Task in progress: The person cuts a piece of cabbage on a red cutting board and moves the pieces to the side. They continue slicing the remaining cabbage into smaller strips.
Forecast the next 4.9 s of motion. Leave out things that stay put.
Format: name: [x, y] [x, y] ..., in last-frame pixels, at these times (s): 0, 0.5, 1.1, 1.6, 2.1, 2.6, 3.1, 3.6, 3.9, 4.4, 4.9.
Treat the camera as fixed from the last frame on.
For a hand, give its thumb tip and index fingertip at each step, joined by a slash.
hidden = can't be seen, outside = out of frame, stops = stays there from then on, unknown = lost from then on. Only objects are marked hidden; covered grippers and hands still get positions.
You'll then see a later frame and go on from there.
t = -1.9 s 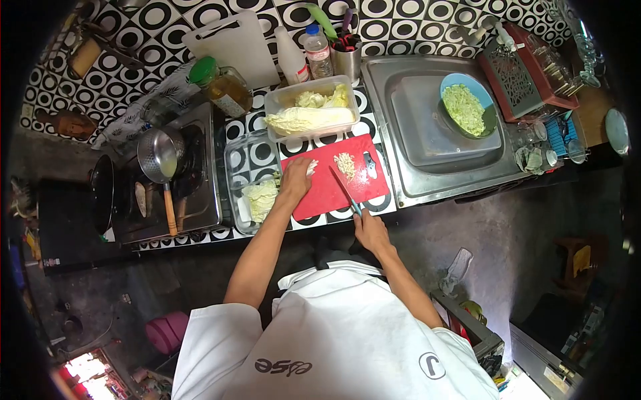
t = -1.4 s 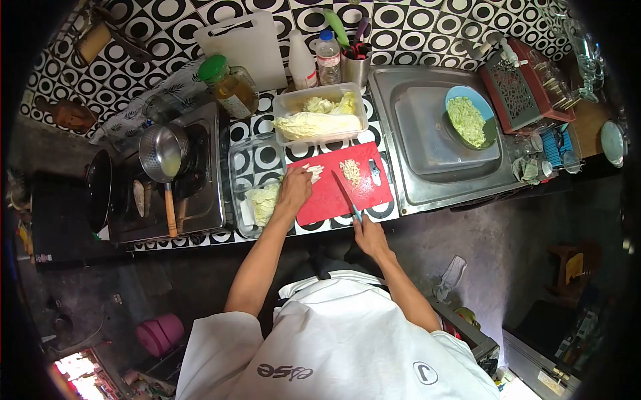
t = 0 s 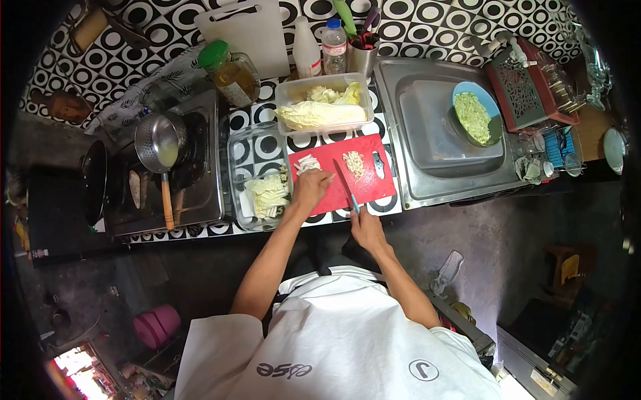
kitchen knife with blue handle: [348, 189] [351, 192] [345, 185] [350, 190] [350, 192] [349, 192] [347, 195] [346, 195] [344, 184] [354, 198] [357, 199]
white cabbage strip: [330, 176] [341, 189] [340, 189] [340, 187] [341, 187] [339, 185] [340, 187] hidden hidden hidden hidden
left hand: [330, 178]/[329, 174] [342, 190]/[338, 187] [336, 195]/[342, 190] [335, 190]/[341, 186] [336, 189]/[339, 185] [337, 189]/[340, 185] [338, 189]/[337, 187] [338, 187]/[337, 186] [338, 187]/[337, 186] [313, 173]/[312, 165] [314, 172]/[315, 165]
right hand: [353, 212]/[358, 214] [360, 216]/[367, 218] [354, 211]/[361, 211] [357, 219]/[365, 218] [358, 220]/[365, 220] [354, 223]/[362, 219] [353, 230]/[360, 223] [354, 226]/[361, 222] [351, 209]/[357, 211] [366, 223]/[371, 225] [368, 224]/[374, 226]

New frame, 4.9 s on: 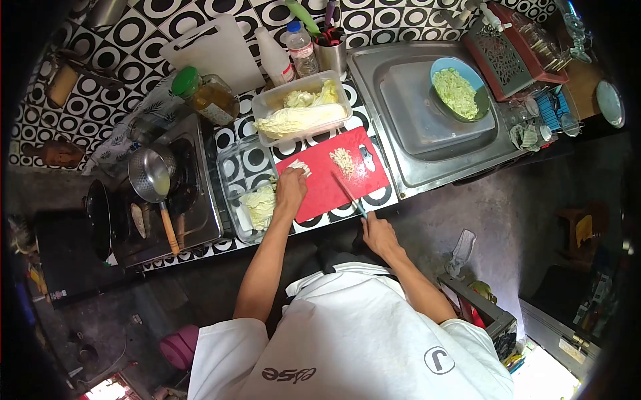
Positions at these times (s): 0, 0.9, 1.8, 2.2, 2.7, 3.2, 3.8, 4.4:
kitchen knife with blue handle: [350, 197] [354, 206] [345, 197] [347, 202] [342, 186] [345, 199] [336, 185] [338, 194]
left hand: [302, 177]/[303, 170] [332, 187]/[331, 185] stops
right hand: [364, 220]/[371, 221] [370, 231]/[375, 226] [361, 235]/[366, 221] [361, 241]/[366, 226] [355, 227]/[362, 213] [359, 237]/[365, 223] [352, 217]/[357, 207] [350, 230]/[355, 218]

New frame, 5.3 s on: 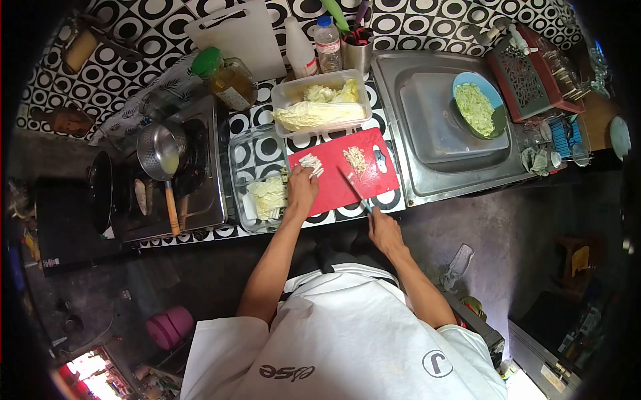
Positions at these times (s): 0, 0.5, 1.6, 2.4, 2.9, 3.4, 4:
left hand: [313, 176]/[311, 170] [319, 180]/[316, 176] [342, 183]/[342, 181] stops
right hand: [371, 217]/[376, 216] [368, 224]/[371, 218] [373, 240]/[370, 208] [370, 228]/[366, 197] [370, 237]/[367, 203] [369, 227]/[366, 194] [367, 235]/[364, 203]

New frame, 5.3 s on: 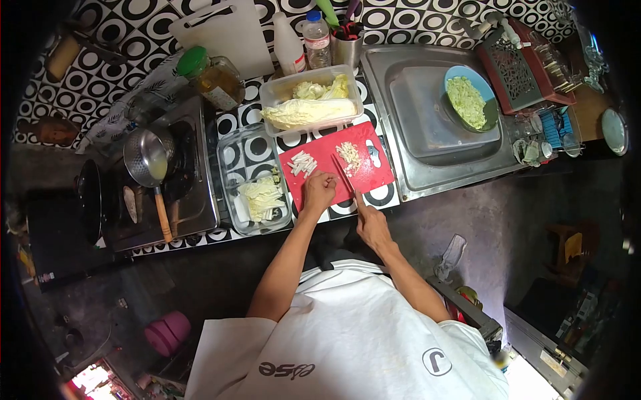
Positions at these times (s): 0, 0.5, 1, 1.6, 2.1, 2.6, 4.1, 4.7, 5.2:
kitchen knife with blue handle: [348, 181] [343, 198] [346, 194] [350, 189] [351, 193] [349, 196] [344, 194] stops
left hand: [332, 182]/[334, 177] [309, 175]/[309, 167] [312, 174]/[308, 168] [331, 184]/[331, 178] [333, 183]/[332, 178] [333, 185]/[335, 182] [331, 184]/[331, 182] stops
right hand: [360, 218]/[358, 190] [367, 229]/[360, 202] [366, 228]/[360, 202] [366, 224]/[364, 194] [366, 229]/[363, 199] [366, 232]/[362, 203] [358, 230]/[355, 202] [358, 226]/[354, 197] [359, 221]/[354, 193]

